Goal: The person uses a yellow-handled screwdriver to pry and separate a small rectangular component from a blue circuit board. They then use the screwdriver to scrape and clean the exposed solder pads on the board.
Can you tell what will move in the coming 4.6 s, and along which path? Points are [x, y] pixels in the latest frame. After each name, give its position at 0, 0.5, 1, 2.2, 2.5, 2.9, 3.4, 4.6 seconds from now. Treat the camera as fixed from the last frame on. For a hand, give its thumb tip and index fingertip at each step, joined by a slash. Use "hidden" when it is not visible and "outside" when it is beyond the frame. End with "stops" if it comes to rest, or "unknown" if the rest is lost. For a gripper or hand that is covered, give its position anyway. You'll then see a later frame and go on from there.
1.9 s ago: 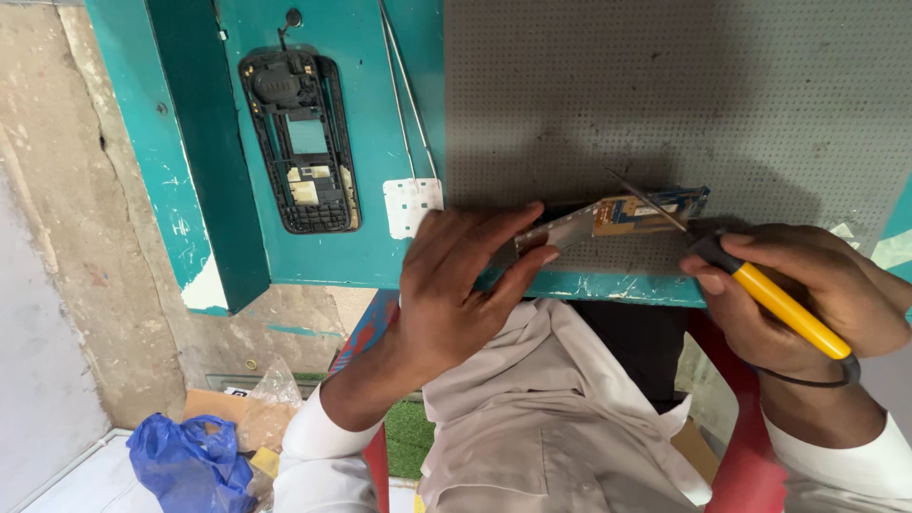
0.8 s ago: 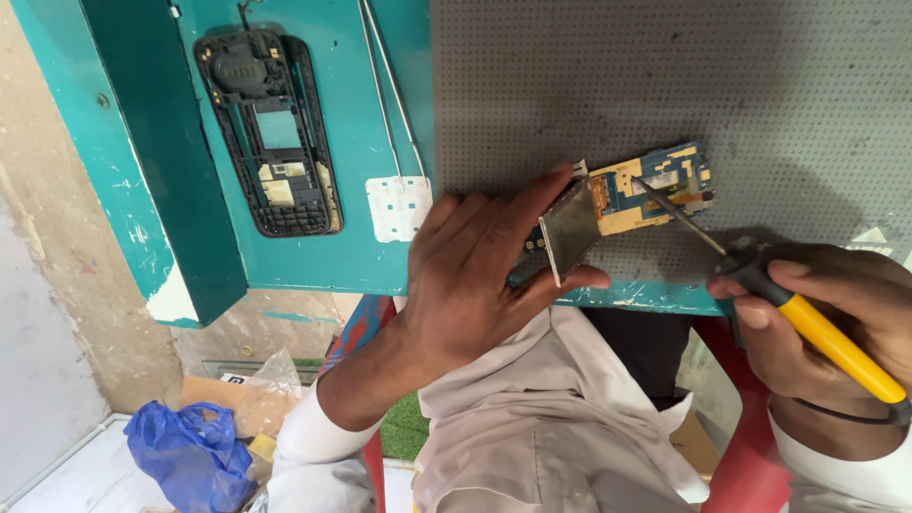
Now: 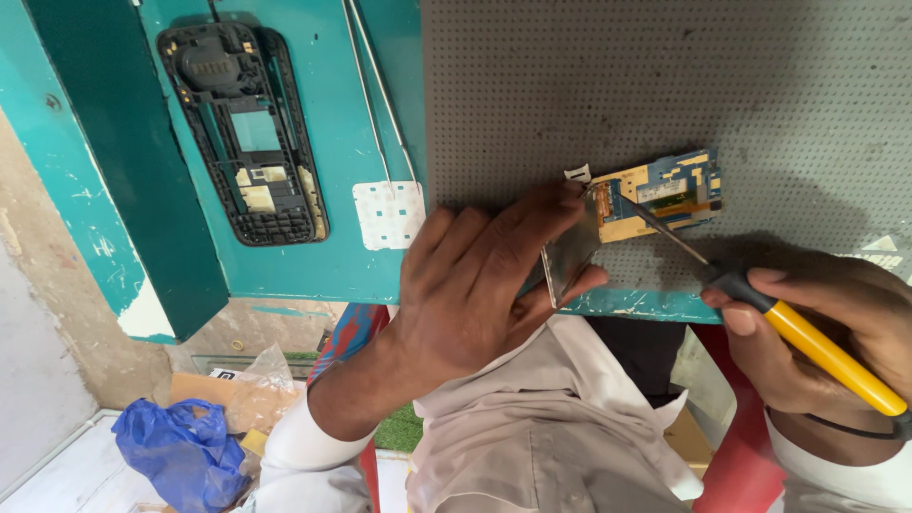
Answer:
left hand: [599, 279]/[559, 204] [587, 266]/[559, 208] [585, 264]/[565, 210] [599, 285]/[550, 206] [602, 284]/[553, 205] [602, 285]/[549, 244] [604, 283]/[555, 241] [605, 280]/[559, 221]

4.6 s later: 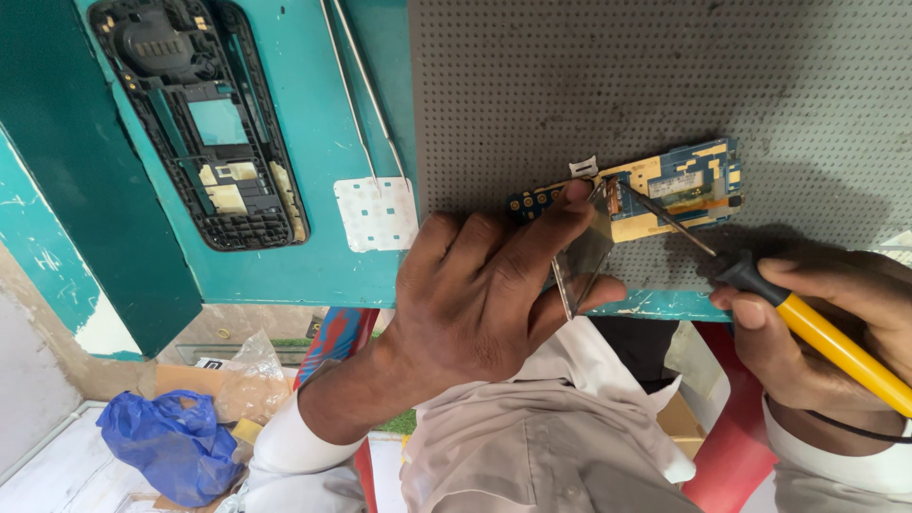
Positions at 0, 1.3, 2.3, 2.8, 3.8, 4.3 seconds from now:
left hand: [613, 287]/[564, 225] [609, 286]/[563, 208] [606, 278]/[568, 215] [603, 279]/[570, 219] [613, 264]/[587, 167] [604, 255]/[593, 191]

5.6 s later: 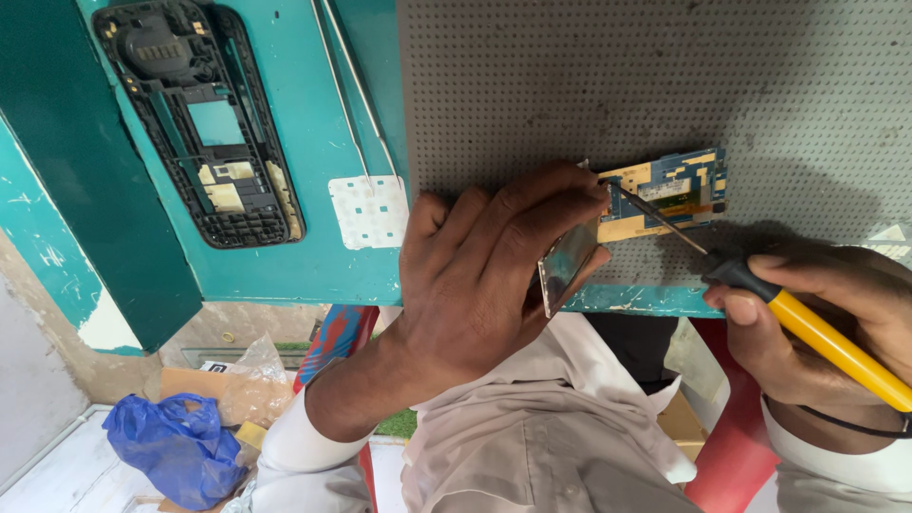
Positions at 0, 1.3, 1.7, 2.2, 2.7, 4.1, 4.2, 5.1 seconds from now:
yellow-handled screwdriver: [770, 294] [786, 295] [783, 299] [791, 295] [790, 305] [780, 302] stops
blue and gold circuit board: [631, 201] [636, 204] [634, 205] [653, 202] [647, 204] stops
small rectangular metal-backed screen: [569, 258] [572, 265] [567, 268] [589, 268] [583, 262] [577, 267] stops
left hand: [603, 246]/[581, 195] [600, 252]/[579, 214] [586, 246]/[575, 215] [610, 239]/[615, 197] [611, 250]/[593, 210] [573, 231]/[586, 218] [571, 230]/[587, 218] [570, 231]/[591, 236]
right hand: [736, 283]/[766, 260] [762, 292]/[794, 264] [762, 295]/[793, 276] [774, 289]/[808, 268] [762, 301]/[796, 275] [753, 293]/[782, 276] stops

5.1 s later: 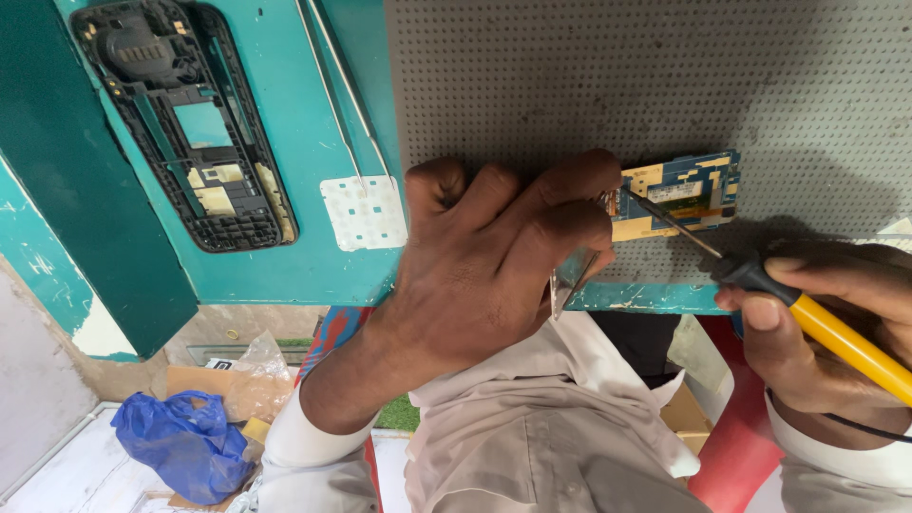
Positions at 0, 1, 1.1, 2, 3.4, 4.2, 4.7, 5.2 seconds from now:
left hand: [568, 227]/[589, 231] [580, 228]/[588, 233] [581, 233]/[589, 235] [571, 234]/[582, 242] stops

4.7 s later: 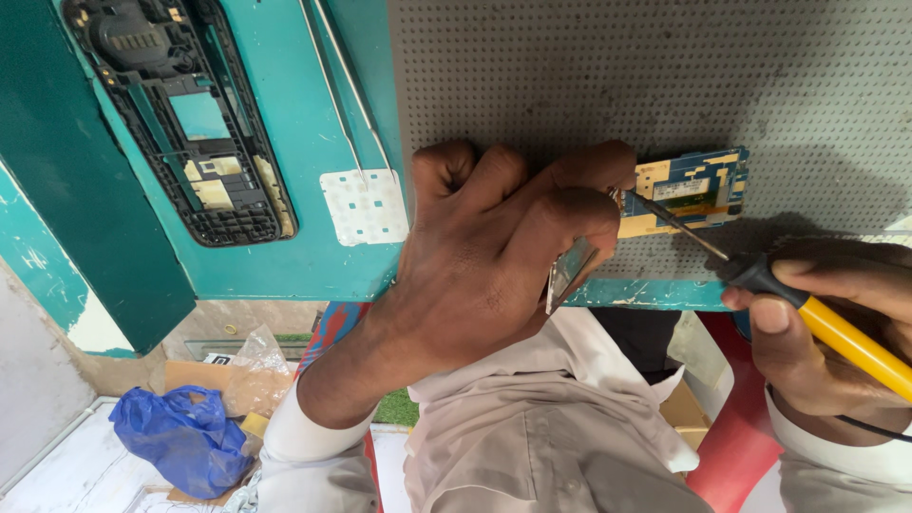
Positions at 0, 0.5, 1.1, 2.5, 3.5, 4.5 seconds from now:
left hand: [585, 228]/[583, 240] [587, 227]/[585, 236] [584, 222]/[584, 241] [598, 243]/[603, 185] [597, 244]/[607, 196] [601, 245]/[612, 199]

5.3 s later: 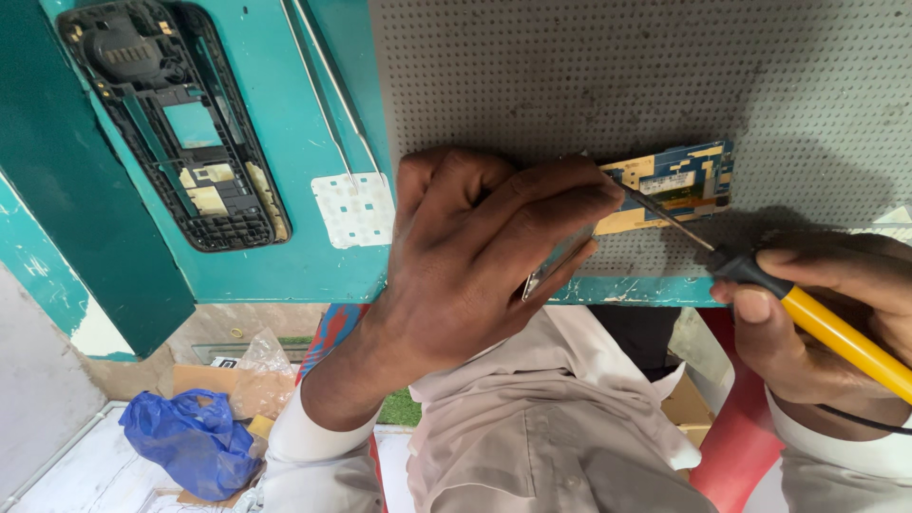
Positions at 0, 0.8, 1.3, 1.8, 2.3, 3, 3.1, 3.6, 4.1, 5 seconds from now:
yellow-handled screwdriver: [779, 288] [777, 287] [778, 289] [778, 290] [778, 291] [778, 293] [778, 293] [784, 296] [790, 295] [806, 280]
small rectangular metal-backed screen: [559, 252] [559, 248] [561, 247] [559, 248] [559, 248] [560, 248] [560, 248] [561, 248] [561, 238] [560, 229]
left hand: [589, 241]/[597, 198] [593, 245]/[602, 197] [589, 247]/[601, 192] [591, 245]/[603, 201] [590, 245]/[600, 200] [592, 244]/[604, 201] [591, 243]/[608, 200] [589, 241]/[600, 203] [597, 263]/[585, 167] [601, 202]/[591, 160]
right hand: [746, 278]/[786, 257] [741, 278]/[779, 262] [743, 282]/[780, 265] [744, 287]/[784, 261] [743, 286]/[787, 256] [751, 287]/[787, 257] [750, 286]/[786, 256] [757, 290]/[792, 263] [770, 289]/[801, 266] [784, 277]/[814, 268]

